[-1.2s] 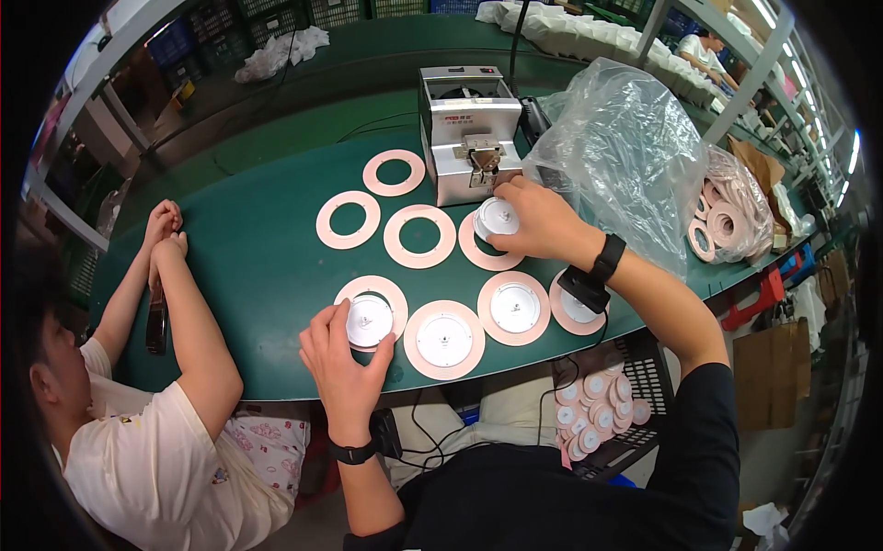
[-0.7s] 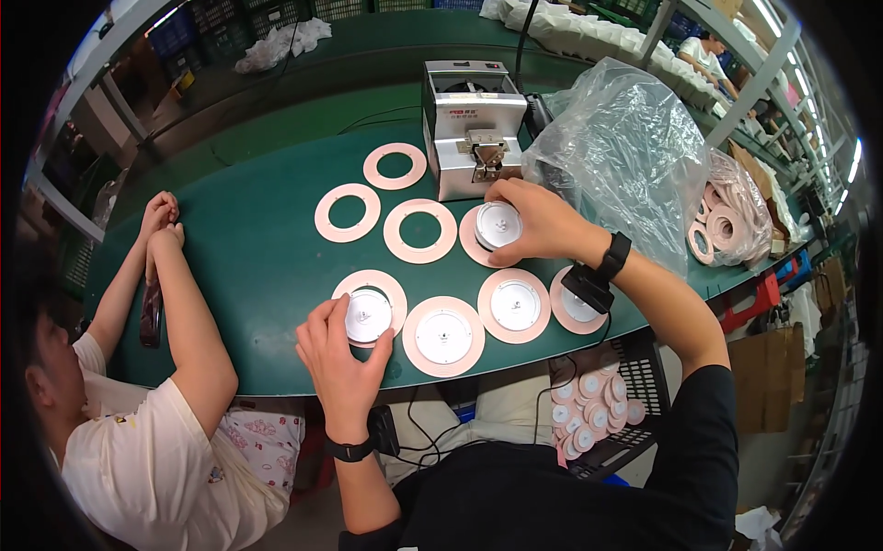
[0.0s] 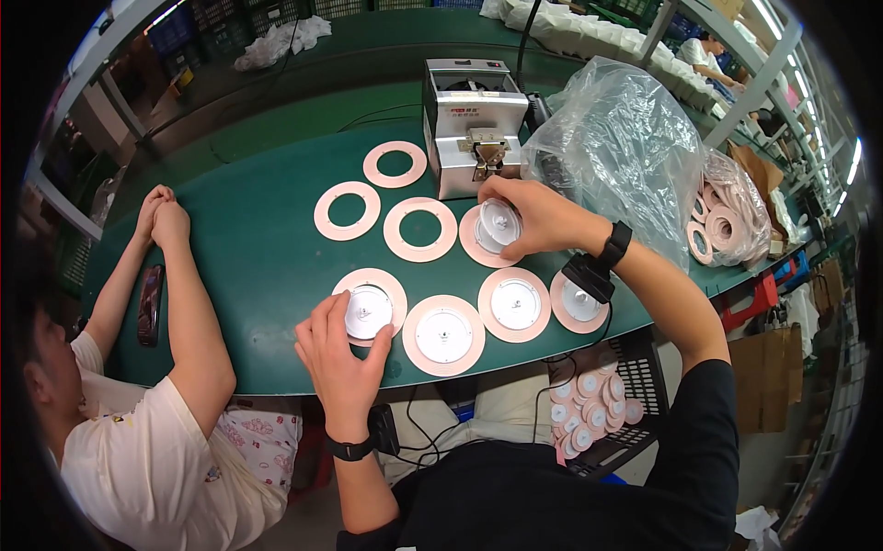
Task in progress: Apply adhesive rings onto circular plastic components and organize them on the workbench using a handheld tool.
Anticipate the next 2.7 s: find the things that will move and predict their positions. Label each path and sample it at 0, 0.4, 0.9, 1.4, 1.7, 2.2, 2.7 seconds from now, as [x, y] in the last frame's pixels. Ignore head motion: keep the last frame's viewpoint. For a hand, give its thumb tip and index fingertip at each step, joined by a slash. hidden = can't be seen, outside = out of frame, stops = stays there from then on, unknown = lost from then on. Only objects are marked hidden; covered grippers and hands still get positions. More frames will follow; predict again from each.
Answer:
stack of white plastic discs: [499, 223] [498, 222] [497, 225] [496, 227] [494, 224] [489, 223] [417, 221]
right hand: [507, 254]/[486, 203] [505, 253]/[487, 203] [506, 256]/[487, 205] [508, 256]/[483, 207] [504, 254]/[481, 203] [496, 255]/[473, 205] [436, 257]/[415, 214]

